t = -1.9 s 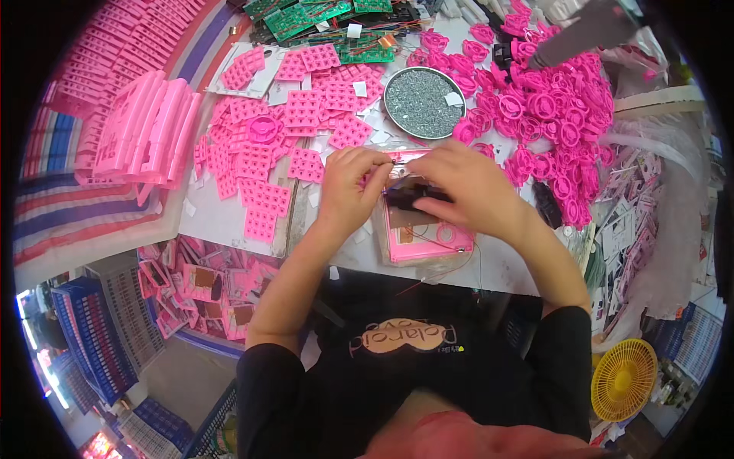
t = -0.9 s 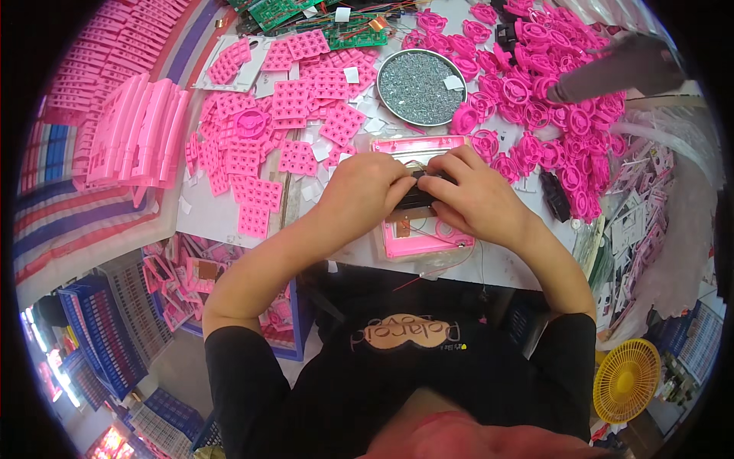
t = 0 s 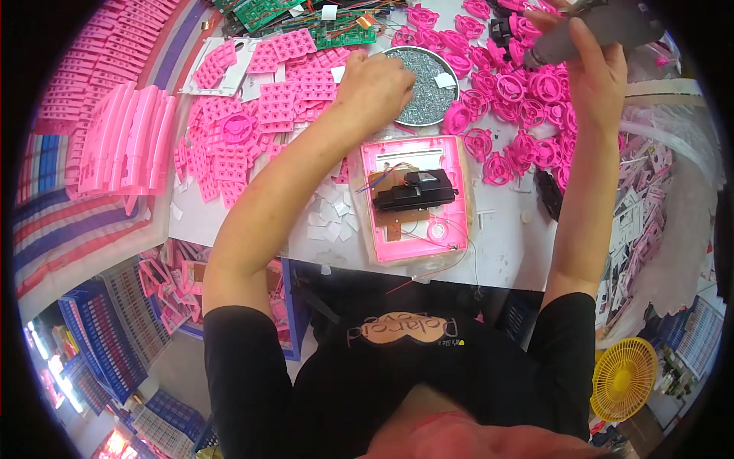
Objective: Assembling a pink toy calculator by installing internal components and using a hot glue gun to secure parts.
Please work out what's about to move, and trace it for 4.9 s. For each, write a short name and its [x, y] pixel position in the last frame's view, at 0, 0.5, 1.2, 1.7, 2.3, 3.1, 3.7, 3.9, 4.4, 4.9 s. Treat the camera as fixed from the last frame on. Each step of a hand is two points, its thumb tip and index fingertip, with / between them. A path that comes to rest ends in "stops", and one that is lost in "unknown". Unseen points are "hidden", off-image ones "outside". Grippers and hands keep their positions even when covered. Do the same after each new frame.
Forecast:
gray electric screwdriver: [596, 31] [605, 44] [605, 44] [605, 44] [605, 44] [522, 15] [506, 79] [506, 90] [600, 150] [565, 214]
left hand: [408, 94]/[404, 87] [399, 192]/[395, 183] [401, 192]/[395, 185] [400, 179]/[395, 175] [406, 179]/[399, 174] [407, 89]/[397, 86] [376, 145]/[381, 142] [373, 151]/[378, 146] [401, 205]/[383, 147] [406, 214]/[404, 183]
right hand: [583, 23]/outside [491, 153]/[520, 114] [425, 212]/[419, 186] [422, 212]/[417, 183] [551, 147]/[575, 111] [473, 47]/[488, 25] [431, 110]/[445, 97] [426, 129]/[436, 114] [499, 140]/[510, 114] [469, 205]/[482, 168]

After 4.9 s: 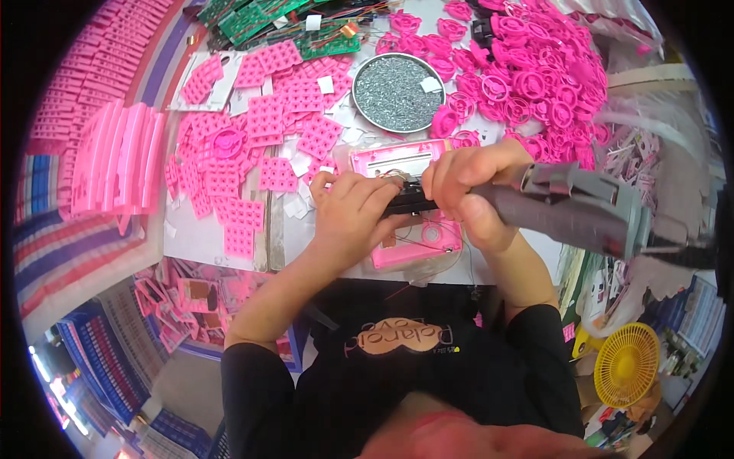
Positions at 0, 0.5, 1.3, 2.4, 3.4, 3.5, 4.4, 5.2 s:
gray electric screwdriver: [556, 208] [541, 241] [560, 1] [560, 1] [560, 1] [560, 1] [569, 52] [581, 89]
black plastic mechanism: [411, 199] [406, 200] [417, 196] [396, 159] stops
left hand: [399, 219]/[395, 188] [402, 222]/[396, 192] [407, 219]/[400, 192] [405, 217]/[390, 166] [391, 91]/[380, 84] [394, 120]/[386, 113] [427, 239]/[426, 222] [417, 135]/[405, 137]
right hand: [461, 205]/[471, 168] [426, 230]/[445, 196] [447, 226]/[432, 115] [427, 172]/[418, 152] [554, 43]/[597, 22] [563, 45]/[610, 33] [530, 26]/[530, 11] [502, 96]/[508, 70]

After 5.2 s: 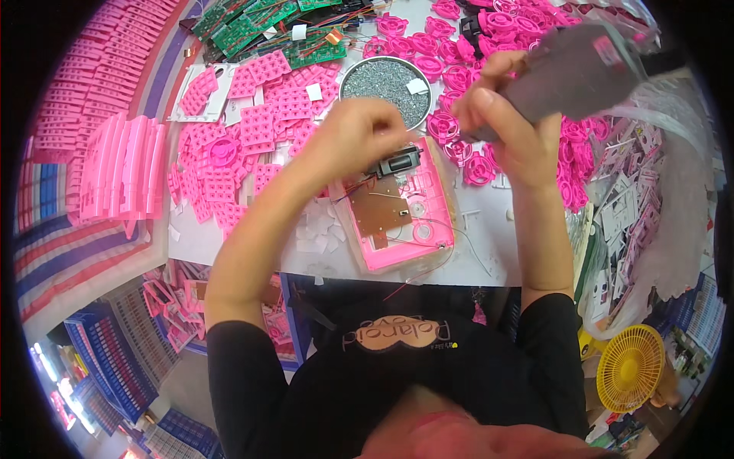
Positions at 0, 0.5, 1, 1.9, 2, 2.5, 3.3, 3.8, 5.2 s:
gray electric screwdriver: [562, 80] [576, 186] [523, 106] [497, 16] stops
black plastic mechanism: [390, 164] [390, 164] [396, 160] [194, 297] [191, 309] hidden hidden hidden hidden
pink toy panel with circuit board: [397, 207] [397, 207] [398, 206] [223, 319] [216, 331] hidden hidden hidden hidden
round magenta dial: hidden hidden hidden [511, 77] [510, 76] [504, 77] [424, 265] [423, 203] [394, 202]
left hand: [404, 138]/[393, 141] [408, 202]/[406, 197] [397, 176]/[390, 156] [201, 305]/[190, 270] [199, 314]/[186, 282] [396, 235]/[399, 210] [412, 238]/[421, 228] [410, 267]/[412, 226] [203, 158]/[184, 122]
right hand: [477, 94]/[483, 67] [473, 197]/[485, 154] [426, 113]/[439, 98] [508, 83]/[520, 63] [510, 83]/[521, 63] [514, 105]/[521, 75] [425, 249]/[427, 239] [422, 191]/[424, 185] [606, 154]/[612, 136]

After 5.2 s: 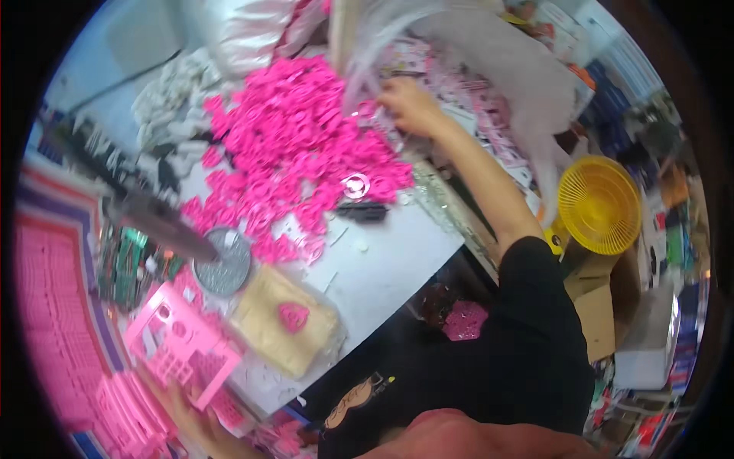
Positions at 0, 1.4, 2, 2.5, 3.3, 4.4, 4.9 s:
pink toy front panel: [183, 344] [235, 313] [236, 330] [251, 315] [239, 325] [280, 323] [278, 325]
printed cartoon faceplate card: hidden [230, 355] [246, 344] [253, 342] [245, 330] hidden hidden
left hand: [165, 384]/[141, 370] [244, 357]/[186, 354] [261, 351]/[198, 347] [273, 348]/[207, 345] [197, 369]/[211, 351] [281, 372]/[279, 355] [320, 358]/[297, 327]
right hand: [389, 114]/[378, 98] [254, 341]/[230, 296] [260, 342]/[239, 304] [282, 355]/[243, 308] [292, 335]/[265, 315] [318, 307]/[278, 289] [351, 268]/[339, 249]

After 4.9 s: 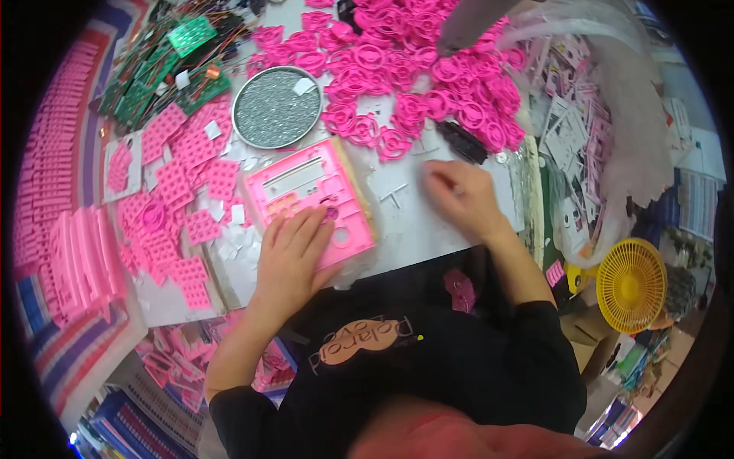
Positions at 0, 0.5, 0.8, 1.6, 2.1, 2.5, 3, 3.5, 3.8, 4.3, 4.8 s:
gray electric screwdriver: [473, 17] [473, 17] [473, 17] [473, 17] [473, 17] [473, 17] [364, 22] [520, 195] [500, 202] [431, 193] [481, 107]
small white gear: [444, 189] [446, 197] [352, 268] hidden hidden [329, 215] stops
left hand: [334, 267]/[331, 222] [344, 266]/[338, 244] [349, 272]/[354, 283] [329, 251]/[321, 226] [299, 187]/[291, 171] [292, 118]/[287, 113] [289, 111]/[281, 111] [344, 236]/[341, 231] [346, 238]/[339, 231] [340, 237]/[330, 228] [291, 233]/[290, 218]
right hand: [424, 193]/[425, 167] [421, 198]/[417, 188] [364, 266]/[358, 256] [339, 206]/[335, 194] [340, 207]/[335, 193] [356, 102]/[364, 63] [276, 54]/[270, 12] [386, 249]/[375, 185] [358, 266]/[355, 214] [330, 231]/[336, 209] [367, 175]/[343, 127]

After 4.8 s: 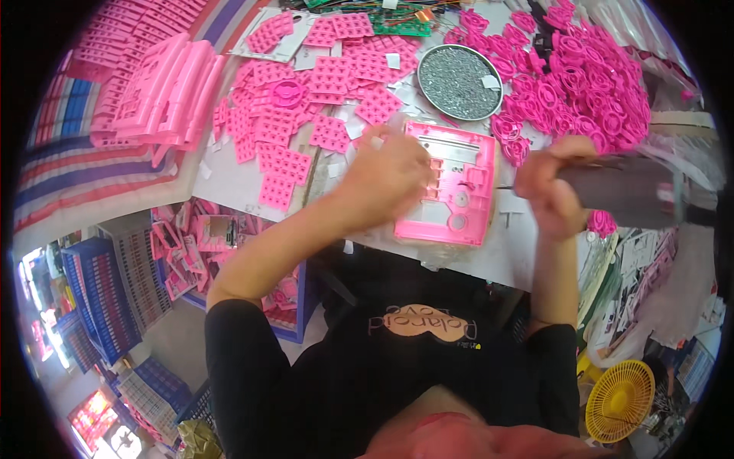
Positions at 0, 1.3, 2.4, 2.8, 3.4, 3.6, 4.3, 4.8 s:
gray electric screwdriver: [619, 190] [635, 47] stops
pink rubber keypad: [330, 134] [424, 188] hidden hidden hidden [424, 176] stops
green and brown wired circuit board: hidden hidden hidden hidden hidden outside [428, 178] [401, 167]
left hand: [413, 191]/[423, 178] [399, 212]/[400, 202] [308, 4]/[295, 12] outside outside outside [412, 203]/[419, 168] [392, 188]/[408, 170]
right hand: [552, 188]/[547, 142] [434, 183]/[434, 171] [412, 251]/[417, 176] unknown

